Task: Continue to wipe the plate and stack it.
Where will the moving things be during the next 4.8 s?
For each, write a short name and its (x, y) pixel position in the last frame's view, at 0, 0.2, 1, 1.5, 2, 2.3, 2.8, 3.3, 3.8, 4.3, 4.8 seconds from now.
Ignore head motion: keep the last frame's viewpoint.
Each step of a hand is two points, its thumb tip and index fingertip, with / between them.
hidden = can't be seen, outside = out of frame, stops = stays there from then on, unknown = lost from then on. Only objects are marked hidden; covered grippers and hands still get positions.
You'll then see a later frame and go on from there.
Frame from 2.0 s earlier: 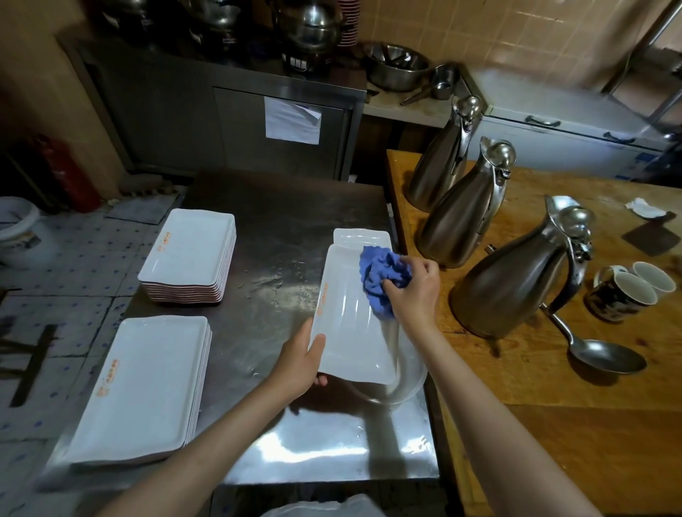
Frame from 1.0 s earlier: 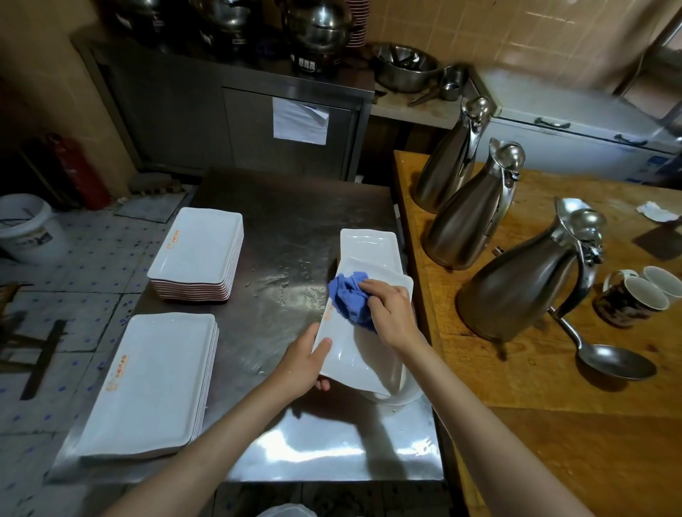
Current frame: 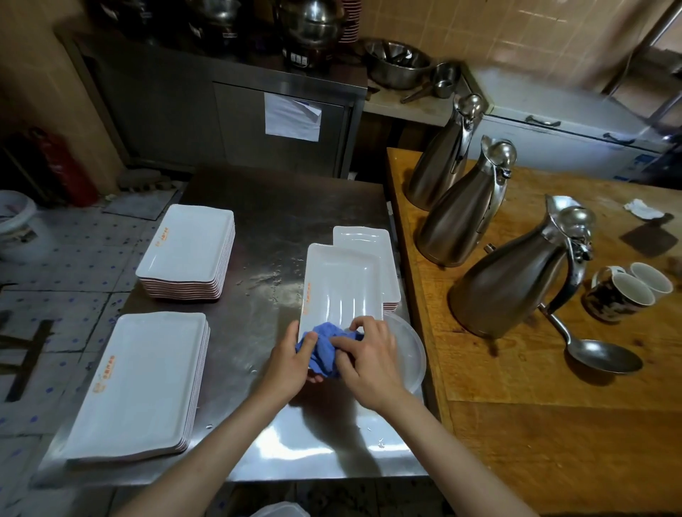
blue cloth: (327, 348) (329, 343) (356, 332) (381, 336) (374, 353) (367, 358) (375, 343) (371, 348) (385, 332) (390, 327) (389, 334)
large white rectangular plate: (342, 304) (341, 299) (340, 306) (338, 305) (336, 307) (333, 310) (326, 305) (324, 296) (310, 295) (309, 298) (310, 300)
left hand: (312, 330)/(314, 333) (311, 325)/(314, 325) (309, 328)/(311, 318) (307, 326)/(310, 317) (305, 328)/(308, 320) (302, 330)/(305, 324) (296, 326)/(300, 321) (297, 317)/(300, 313) (283, 317)/(287, 314) stops
right hand: (337, 346)/(328, 338) (328, 355)/(330, 338) (376, 317)/(378, 329) (391, 318)/(397, 317) (389, 309)/(388, 330) (391, 322)/(380, 329) (386, 327)/(378, 330) (353, 348)/(350, 338) (375, 348)/(376, 329) (370, 339)/(387, 310) (374, 336)/(377, 322)

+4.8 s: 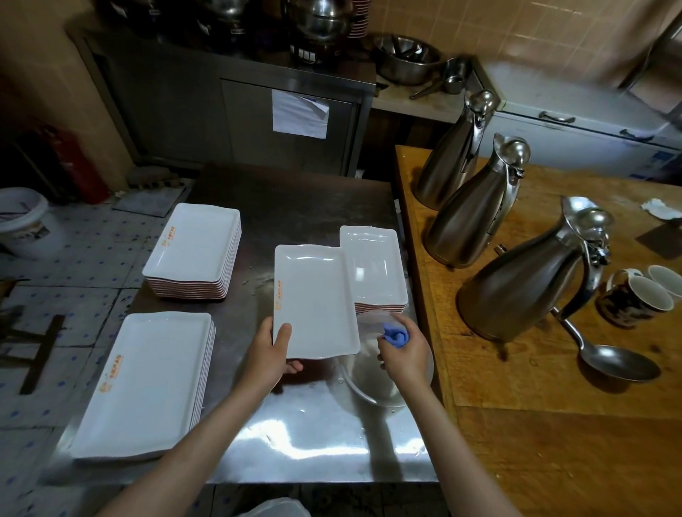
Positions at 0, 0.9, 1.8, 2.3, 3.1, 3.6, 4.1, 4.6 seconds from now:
blue cloth: (395, 337) (395, 343) (367, 316) (339, 338) (362, 262) (360, 252) (319, 291) (311, 349)
large white rectangular plate: (315, 302) (314, 301) (321, 302) (327, 300) (343, 302) (346, 301) (349, 295) (325, 299)
left hand: (286, 322)/(290, 319) (285, 322)/(291, 321) (294, 326)/(300, 325) (295, 328)/(304, 324) (303, 325)/(313, 316) (310, 323)/(320, 315) (315, 316)/(318, 308) (293, 324)/(301, 324)
right hand: (380, 339)/(383, 324) (386, 329)/(383, 358) (361, 330)/(365, 302) (349, 356)/(343, 340) (354, 271)/(362, 258) (366, 262)/(374, 243) (338, 296)/(325, 283) (332, 354)/(316, 347)

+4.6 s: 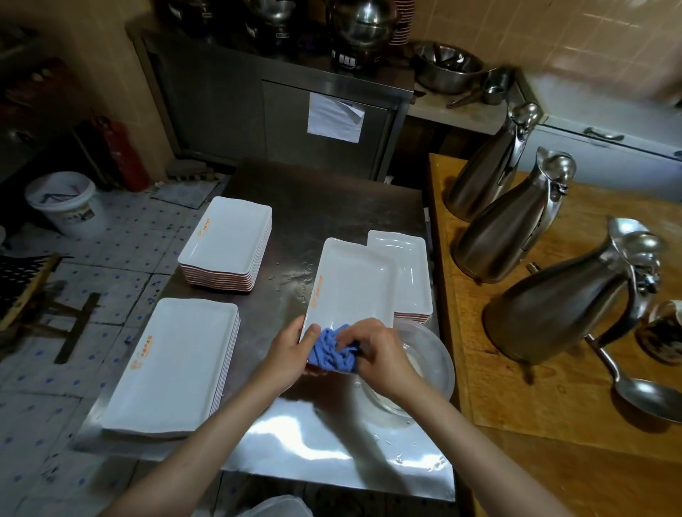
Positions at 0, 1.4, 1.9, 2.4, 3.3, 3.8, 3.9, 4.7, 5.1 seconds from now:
blue cloth: (332, 350) (299, 322) (275, 328) (273, 330) (374, 320) (417, 318) (420, 318) (436, 325) (444, 324)
large white rectangular plate: (350, 302) (220, 341) (190, 356) (188, 363) (170, 356) stops
small white rectangular plate: (403, 273) (403, 273) (403, 273) (403, 273) (403, 273) (403, 273) (403, 273) (390, 270) (385, 274)
left hand: (316, 323)/(324, 323) (176, 368)/(180, 358) (139, 390)/(139, 382) (136, 396)/(122, 379) (306, 352)/(304, 336) (369, 297)/(353, 282) (374, 290)/(354, 276) (359, 274)/(356, 267) (355, 279)/(352, 269)
right hand: (353, 357)/(338, 348) (314, 326)/(303, 314) (293, 331)/(281, 319) (290, 335)/(277, 321) (390, 325)/(384, 314) (427, 325)/(425, 310) (430, 327)/(427, 311) (445, 338)/(444, 318) (454, 335)/(454, 316)

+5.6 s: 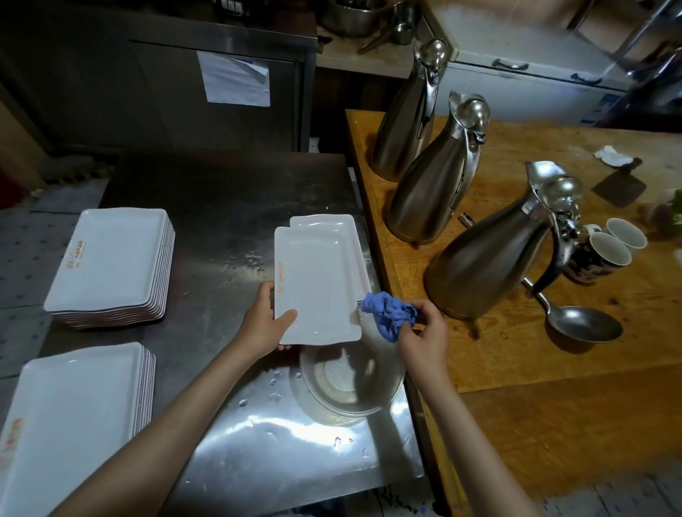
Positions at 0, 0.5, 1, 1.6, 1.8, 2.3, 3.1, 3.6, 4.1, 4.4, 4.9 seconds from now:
blue cloth: (389, 313) (390, 321) (391, 325) (385, 328) (362, 335) (354, 300) (355, 248) (312, 298) (323, 336) (337, 315) (338, 273)
small white rectangular plate: (317, 285) (319, 295) (339, 289) (332, 287) (326, 288) (331, 291) (340, 300) (333, 291) (323, 290) (325, 288) (327, 294)
left hand: (294, 309)/(281, 285) (292, 316)/(287, 291) (306, 308)/(308, 280) (307, 307)/(298, 279) (305, 311)/(293, 287) (308, 313)/(310, 299) (315, 320)/(320, 300) (312, 313)/(315, 297) (299, 316)/(297, 295) (301, 318)/(302, 297) (307, 322)/(304, 303)
right hand: (402, 322)/(399, 305) (402, 330)/(401, 310) (404, 333)/(402, 315) (394, 337)/(397, 316) (371, 346)/(370, 327) (363, 318)/(359, 301) (368, 246)/(367, 232) (331, 300)/(320, 291) (343, 342)/(334, 335) (352, 328)/(347, 310) (354, 277)/(347, 247)

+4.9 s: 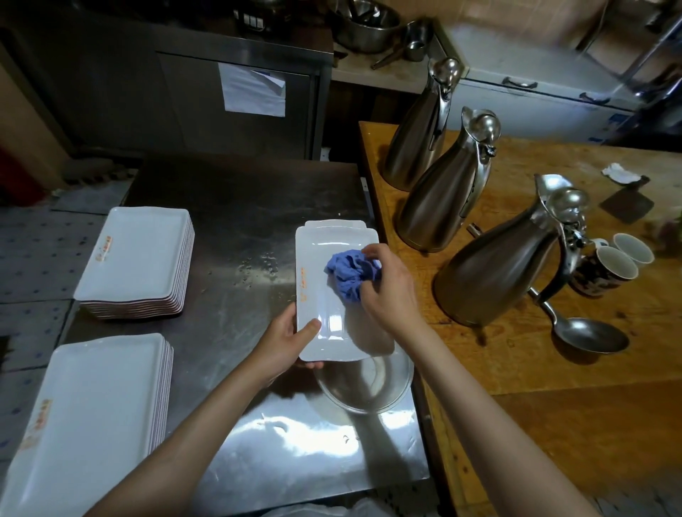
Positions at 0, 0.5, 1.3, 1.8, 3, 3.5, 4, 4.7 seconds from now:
blue cloth: (353, 273) (362, 285) (346, 297) (354, 333) (353, 264) (311, 317) (295, 296) (303, 273)
small white rectangular plate: (341, 293) (338, 292) (341, 290) (333, 290) (346, 306) (324, 292) (272, 276) (254, 285)
left hand: (321, 319)/(318, 301) (316, 316)/(317, 302) (321, 317)/(318, 295) (312, 316)/(312, 295) (319, 326)/(323, 306) (307, 325)/(305, 301) (266, 316)/(258, 294) (245, 321)/(238, 297)
right hand: (367, 278)/(361, 249) (356, 276)/(367, 276) (346, 320)/(353, 299) (366, 342)/(361, 330) (372, 263)/(363, 251) (325, 317)/(320, 313) (314, 300)/(309, 295) (319, 274)/(314, 270)

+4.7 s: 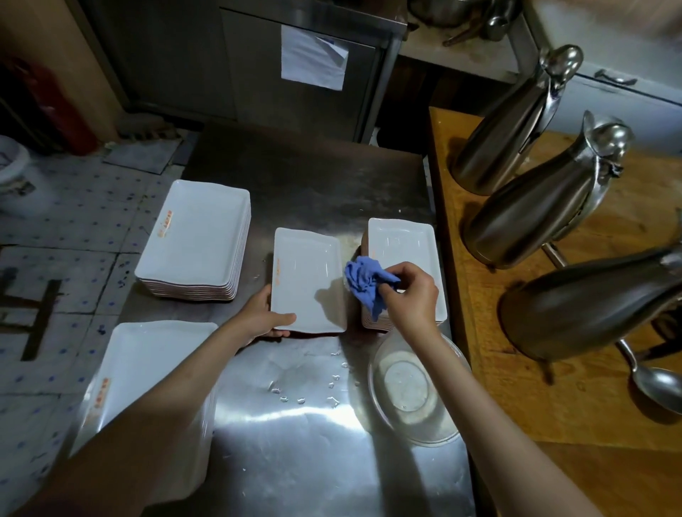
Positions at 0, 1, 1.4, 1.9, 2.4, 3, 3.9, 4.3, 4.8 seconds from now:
blue cloth: (369, 281) (377, 289) (410, 291) (427, 303) (440, 310) (455, 307) (458, 322) (461, 325) (462, 330)
small white rectangular plate: (406, 261) (406, 261) (406, 261) (406, 261) (415, 272) (410, 274) (434, 318) (446, 330) (468, 327)
left hand: (296, 319)/(290, 291) (294, 310)/(273, 278) (357, 299)/(343, 286) (381, 294)/(362, 286) (368, 288)/(362, 277) (363, 292)/(355, 276) (374, 325)/(366, 299) (374, 325)/(372, 301) (382, 325)/(379, 290)
right hand: (385, 285)/(382, 280) (392, 293)/(392, 288) (424, 294)/(424, 288) (442, 308)/(443, 299) (455, 312)/(456, 304) (470, 308)/(473, 299) (474, 321)/(476, 313) (477, 326)/(479, 318) (479, 331)/(481, 326)

